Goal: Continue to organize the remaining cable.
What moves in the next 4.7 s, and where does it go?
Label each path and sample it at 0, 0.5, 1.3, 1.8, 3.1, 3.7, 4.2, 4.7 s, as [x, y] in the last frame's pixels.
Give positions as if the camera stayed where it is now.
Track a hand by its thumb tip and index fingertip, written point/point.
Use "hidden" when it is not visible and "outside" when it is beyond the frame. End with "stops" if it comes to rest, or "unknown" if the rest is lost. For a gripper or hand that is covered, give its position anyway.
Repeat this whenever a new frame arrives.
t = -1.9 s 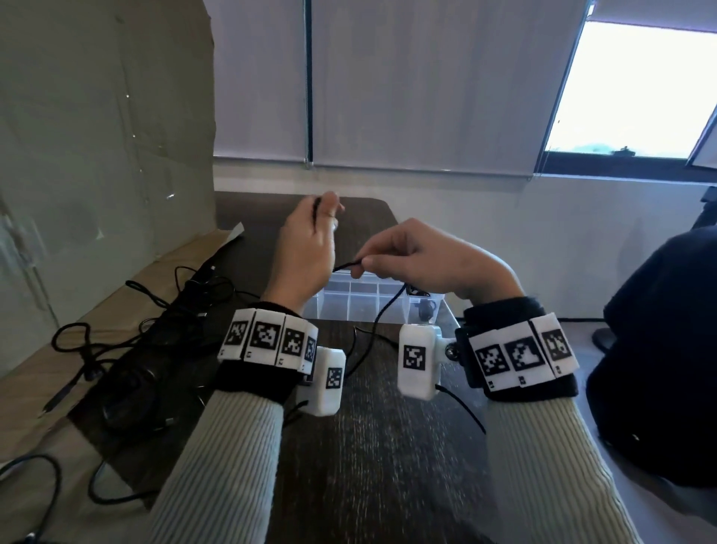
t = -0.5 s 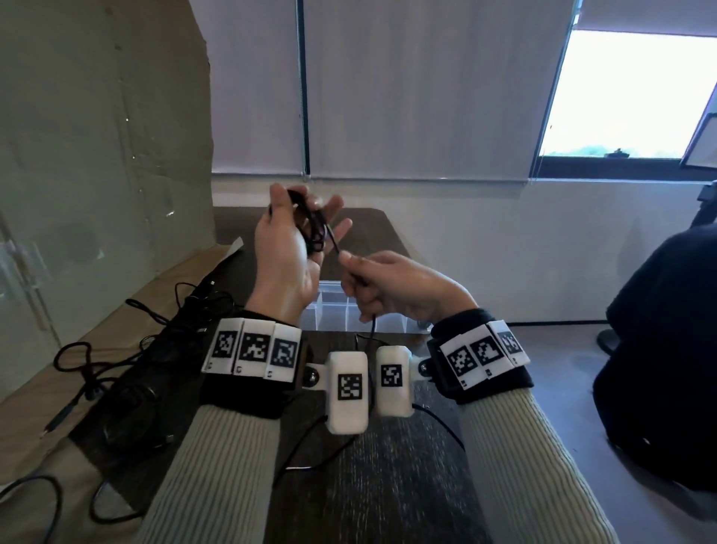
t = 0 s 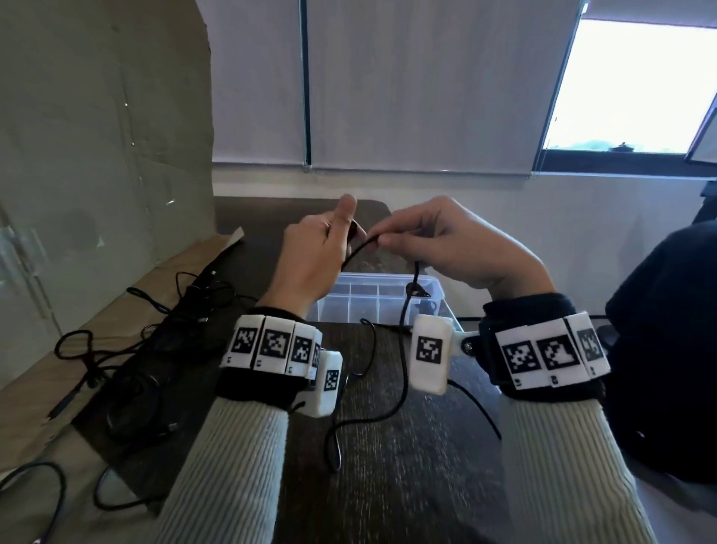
black cable: [361, 246] [347, 236] [296, 252] [357, 239] [318, 271] [357, 246] [307, 216] [329, 267]
left hand: [347, 195]/[358, 249] [357, 202]/[372, 239] [238, 175]/[260, 189] [351, 190]/[375, 251] [283, 175]/[301, 200] [387, 240]/[387, 262] [280, 169]/[315, 181] [319, 194]/[327, 240]
right hand: [381, 240]/[362, 241] [376, 223]/[384, 217] [357, 286]/[343, 301] [377, 216]/[360, 213] [354, 268]/[345, 281] [376, 218]/[382, 218] [362, 247]/[359, 252] [361, 262]/[350, 273]

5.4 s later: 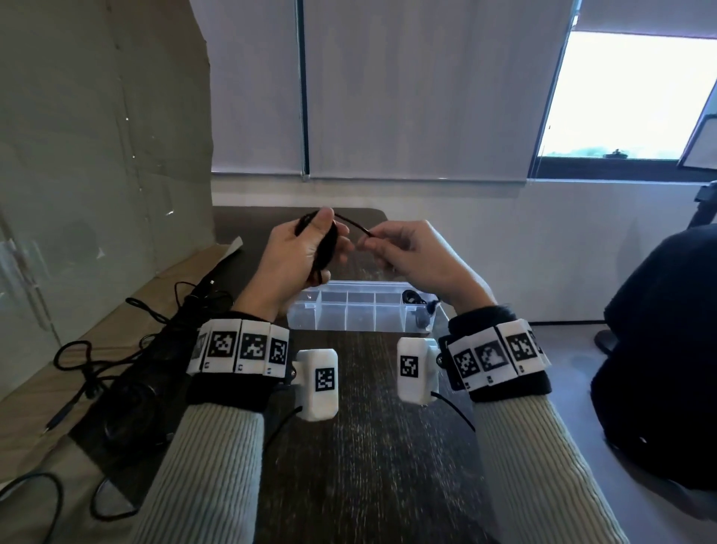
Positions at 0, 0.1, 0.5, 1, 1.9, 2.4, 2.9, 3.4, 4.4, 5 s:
black cable: [325, 245] [325, 243] [307, 233] [356, 268] [324, 242] [320, 233] [309, 229] [310, 227] [341, 239] [345, 233]
left hand: [328, 207]/[346, 230] [319, 202]/[347, 222] [294, 195]/[309, 205] [342, 216]/[367, 276] [316, 205]/[342, 231] [304, 181]/[330, 229] [295, 180]/[316, 226] [284, 169]/[304, 224] [342, 214]/[351, 220] [342, 208]/[351, 206]
right hand: [365, 242]/[359, 249] [360, 244]/[355, 261] [336, 276]/[326, 291] [357, 245]/[348, 244] [340, 259]/[341, 247] [341, 252]/[340, 231] [333, 262]/[325, 223] [319, 248]/[334, 235] [344, 230]/[351, 232] [349, 224]/[362, 227]

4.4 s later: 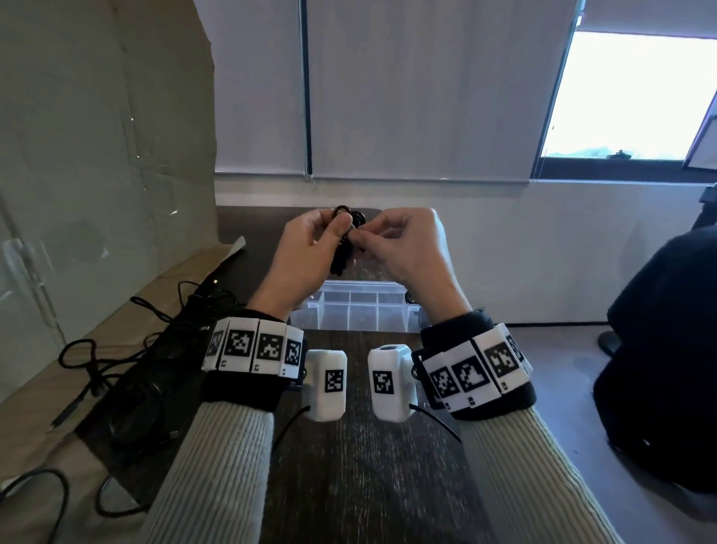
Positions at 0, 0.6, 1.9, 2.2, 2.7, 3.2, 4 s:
black cable: [345, 240] [349, 234] [365, 240] [368, 239] [401, 268] [390, 298] [389, 312]
left hand: [346, 215]/[355, 221] [346, 209]/[356, 207] [355, 225]/[353, 213] [358, 223]/[351, 213] [291, 239]/[306, 241] [278, 285]/[290, 283] [237, 279]/[249, 274]
right hand: [348, 231]/[355, 233] [353, 225]/[366, 228] [363, 216]/[380, 220] [369, 223]/[383, 212] [400, 258]/[412, 252] [383, 290]/[405, 282] [359, 264]/[365, 259]

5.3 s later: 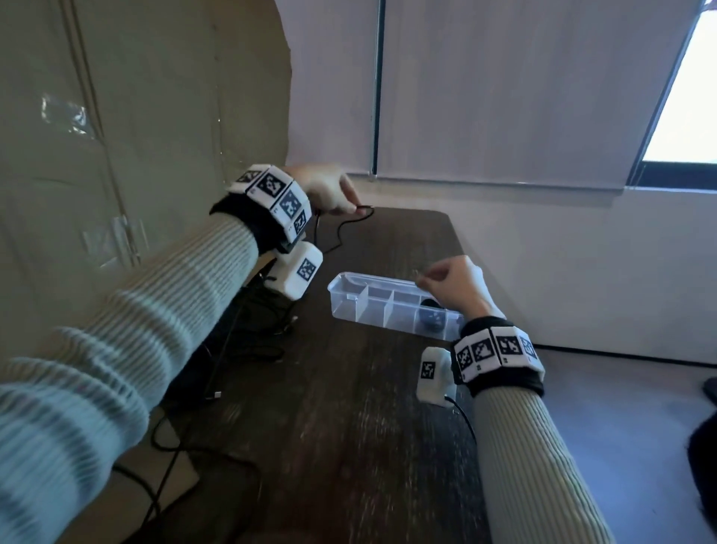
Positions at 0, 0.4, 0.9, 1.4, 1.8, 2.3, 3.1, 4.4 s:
black USB cable: [361, 213] [384, 218] [443, 238] [464, 204] [431, 242] [411, 267] [429, 194] [439, 194]
left hand: [358, 210]/[361, 210] [412, 203]/[401, 216] [388, 318]/[392, 309] [395, 322]/[401, 311] [340, 239]/[344, 243] [325, 250]/[326, 264] [370, 224]/[378, 236] [396, 241]/[398, 260]
right hand: [417, 279]/[424, 272] [425, 219]/[412, 223] [477, 192]/[458, 190] [488, 168]/[467, 159] [505, 264]/[480, 199] [470, 291]/[428, 226] [452, 199]/[437, 214] [482, 168]/[458, 178]

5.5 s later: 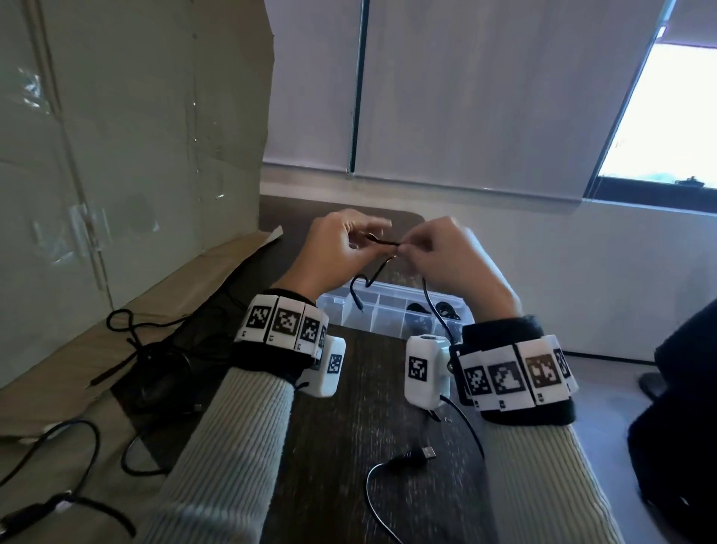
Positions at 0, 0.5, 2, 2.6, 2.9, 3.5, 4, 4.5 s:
black USB cable: [392, 245] [444, 192] [396, 253] [394, 233] [402, 219] [411, 216] [437, 184] [358, 234]
left hand: [395, 246]/[387, 216] [364, 227]/[374, 253] [338, 198]/[369, 233] [292, 166]/[303, 183] [233, 164]/[241, 168] [321, 205]/[349, 219] [391, 213]/[396, 246] [287, 163]/[304, 173]
right hand: [401, 245]/[393, 254] [498, 189]/[484, 186] [396, 235]/[380, 241] [411, 234]/[399, 234] [438, 239]/[426, 242] [440, 208]/[426, 202] [476, 181]/[464, 176] [382, 242]/[372, 246]

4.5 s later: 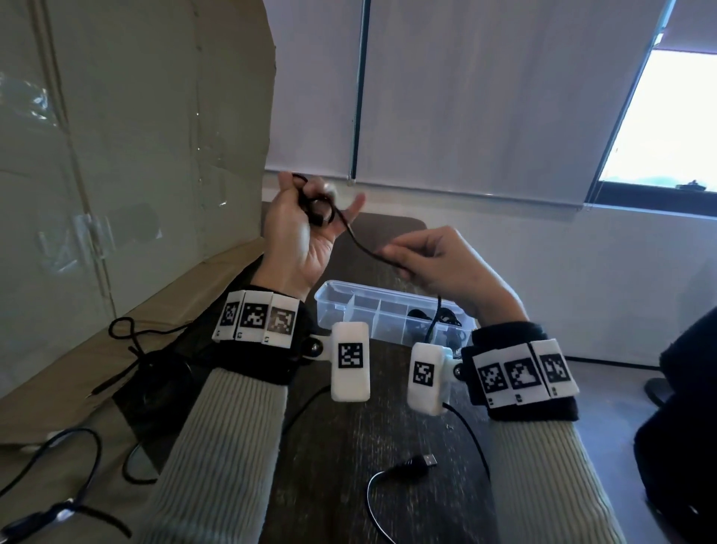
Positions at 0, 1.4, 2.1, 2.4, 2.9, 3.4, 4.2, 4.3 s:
black USB cable: [358, 241] [348, 224] [347, 234] [377, 242] [397, 222] [410, 247] [406, 268] [399, 246]
left hand: [288, 172]/[305, 182] [296, 197]/[320, 210] [320, 183]/[363, 221] [369, 198]/[372, 210] [390, 201]/[396, 239] [407, 220]/[395, 275] [422, 225]/[430, 264] [409, 217]/[413, 243]
right hand: [382, 249]/[372, 253] [397, 245]/[392, 239] [369, 237]/[367, 240] [374, 219]/[365, 223] [406, 198]/[395, 214] [414, 226]/[413, 224] [417, 228]/[410, 226] [417, 210]/[414, 217]

